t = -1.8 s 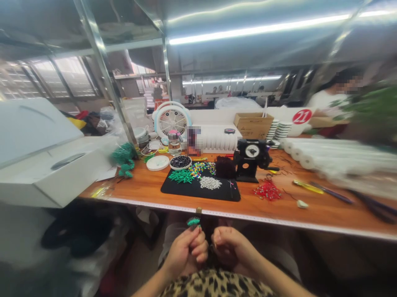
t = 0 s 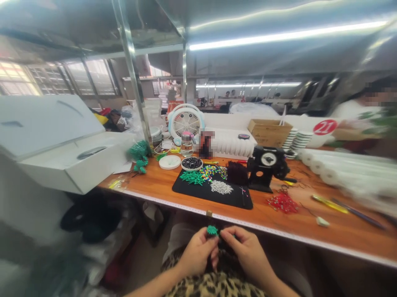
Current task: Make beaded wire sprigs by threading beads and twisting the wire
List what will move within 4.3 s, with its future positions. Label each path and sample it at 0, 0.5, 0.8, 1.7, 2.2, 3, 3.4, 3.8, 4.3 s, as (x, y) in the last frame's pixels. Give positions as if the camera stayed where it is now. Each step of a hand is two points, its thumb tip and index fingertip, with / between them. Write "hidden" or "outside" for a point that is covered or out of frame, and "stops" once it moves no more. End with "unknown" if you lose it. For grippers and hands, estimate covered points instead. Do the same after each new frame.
green beaded wire sprig: (212, 230) (203, 225) (201, 224) (200, 224) (205, 227) (204, 228) (203, 229) stops
left hand: (221, 236)/(216, 237) (210, 230)/(209, 237) (209, 228)/(208, 235) (208, 228)/(209, 236) (214, 231)/(209, 236) unknown
right hand: (221, 230)/(221, 240) (218, 233)/(223, 241) (216, 235)/(220, 240) (217, 238)/(224, 243) (213, 228)/(214, 238) (219, 242)/(222, 255) (219, 244)/(222, 256) stops

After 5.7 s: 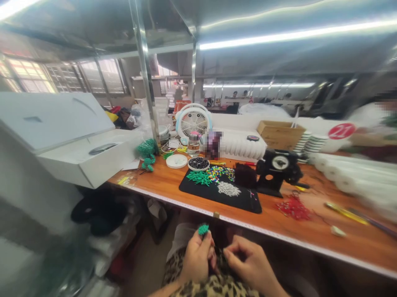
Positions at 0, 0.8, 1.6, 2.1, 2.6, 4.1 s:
green beaded wire sprig: (203, 229) (194, 219) (206, 215) (215, 227) (221, 240) (214, 225)
left hand: (210, 231)/(211, 244) (202, 218)/(200, 230) (208, 216)/(204, 229) (223, 230)/(216, 236) (229, 243)/(220, 249) (224, 229)/(219, 234)
right hand: (226, 247)/(229, 261) (232, 243)/(239, 256) (240, 258)/(233, 243) (225, 248)/(229, 262) (228, 249)/(228, 261) (225, 231)/(224, 242)

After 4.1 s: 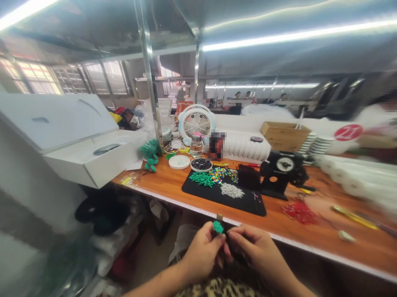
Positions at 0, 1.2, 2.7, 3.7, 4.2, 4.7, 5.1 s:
green beaded wire sprig: (218, 227) (220, 233) (207, 221) (211, 224) (215, 231) (204, 224) (202, 216)
left hand: (229, 231)/(223, 236) (233, 243)/(227, 241) (219, 226)/(210, 232) (222, 231)/(213, 235) (224, 234)/(217, 239) (213, 226)/(204, 234) (210, 217)/(207, 225)
right hand: (229, 233)/(228, 244) (225, 232)/(227, 245) (230, 233)/(231, 243) (225, 232)/(228, 241) (221, 239)/(219, 247) (222, 254)/(227, 264) (230, 234)/(233, 249)

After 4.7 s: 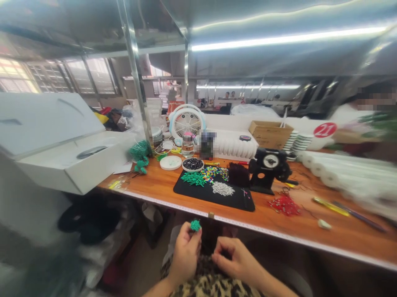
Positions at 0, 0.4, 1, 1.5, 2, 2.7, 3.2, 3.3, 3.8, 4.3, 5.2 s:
green beaded wire sprig: (195, 225) (193, 217) (211, 235) (206, 227) (200, 227) (197, 222) (199, 225) (204, 228) (205, 234) (205, 236) (194, 232)
left hand: (204, 226)/(196, 235) (201, 218)/(198, 226) (220, 241)/(217, 241) (215, 233)/(211, 239) (210, 229)/(206, 240) (207, 227)/(200, 241) (209, 228)/(205, 235) (212, 231)/(207, 237) (212, 238)/(205, 243) (210, 238)/(204, 244) (202, 228)/(196, 235)
right hand: (214, 253)/(219, 263) (220, 233)/(224, 247) (216, 232)/(217, 244) (218, 231)/(220, 244) (216, 233)/(216, 244) (211, 233)/(216, 244) (210, 228)/(212, 239) (209, 232)/(209, 239) (215, 251)/(218, 260) (209, 254)/(215, 264) (210, 254)/(215, 266)

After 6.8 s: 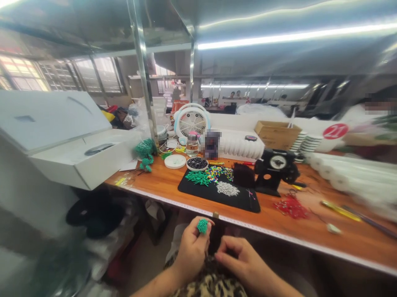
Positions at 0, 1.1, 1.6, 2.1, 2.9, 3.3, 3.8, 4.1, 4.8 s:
green beaded wire sprig: (203, 226) (207, 235) (196, 225) (174, 207) (202, 227) (184, 176) (203, 160) (205, 160) (208, 177)
left hand: (209, 222)/(210, 227) (218, 230)/(215, 234) (208, 222)/(202, 229) (187, 202)/(182, 208) (215, 223)/(210, 231) (195, 173)/(194, 177) (202, 162)/(201, 161) (205, 163)/(200, 163) (219, 177)/(218, 183)
right hand: (216, 253)/(225, 264) (217, 247)/(217, 260) (220, 256)/(222, 267) (250, 212)/(242, 210) (214, 230)/(216, 236) (215, 214)/(217, 223) (212, 210)/(214, 216) (213, 211)/(214, 217) (217, 205)/(217, 213)

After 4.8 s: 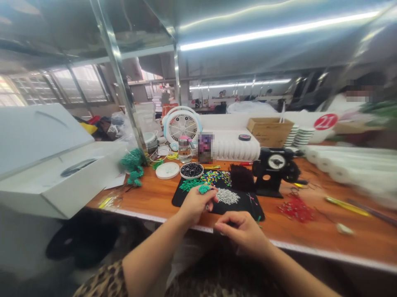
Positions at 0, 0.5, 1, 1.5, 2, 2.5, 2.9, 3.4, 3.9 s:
green beaded wire sprig: (205, 189) (197, 198) (195, 198) (195, 198) (194, 198) (197, 200) (201, 202) (202, 202) (215, 207)
left hand: (217, 188)/(216, 194) (208, 195)/(216, 197) (204, 193)/(212, 194) (206, 193)/(213, 194) (205, 193)/(212, 194) (212, 195)/(216, 197) (219, 199)/(219, 201) (219, 200)/(219, 209) (222, 211)/(221, 217)
right hand: (217, 223)/(218, 232) (217, 208)/(220, 216) (221, 208)/(220, 217) (222, 209)/(220, 218) (222, 208)/(220, 218) (219, 202)/(219, 213) (222, 202)/(224, 215) (221, 205)/(220, 215) (220, 208)/(219, 212)

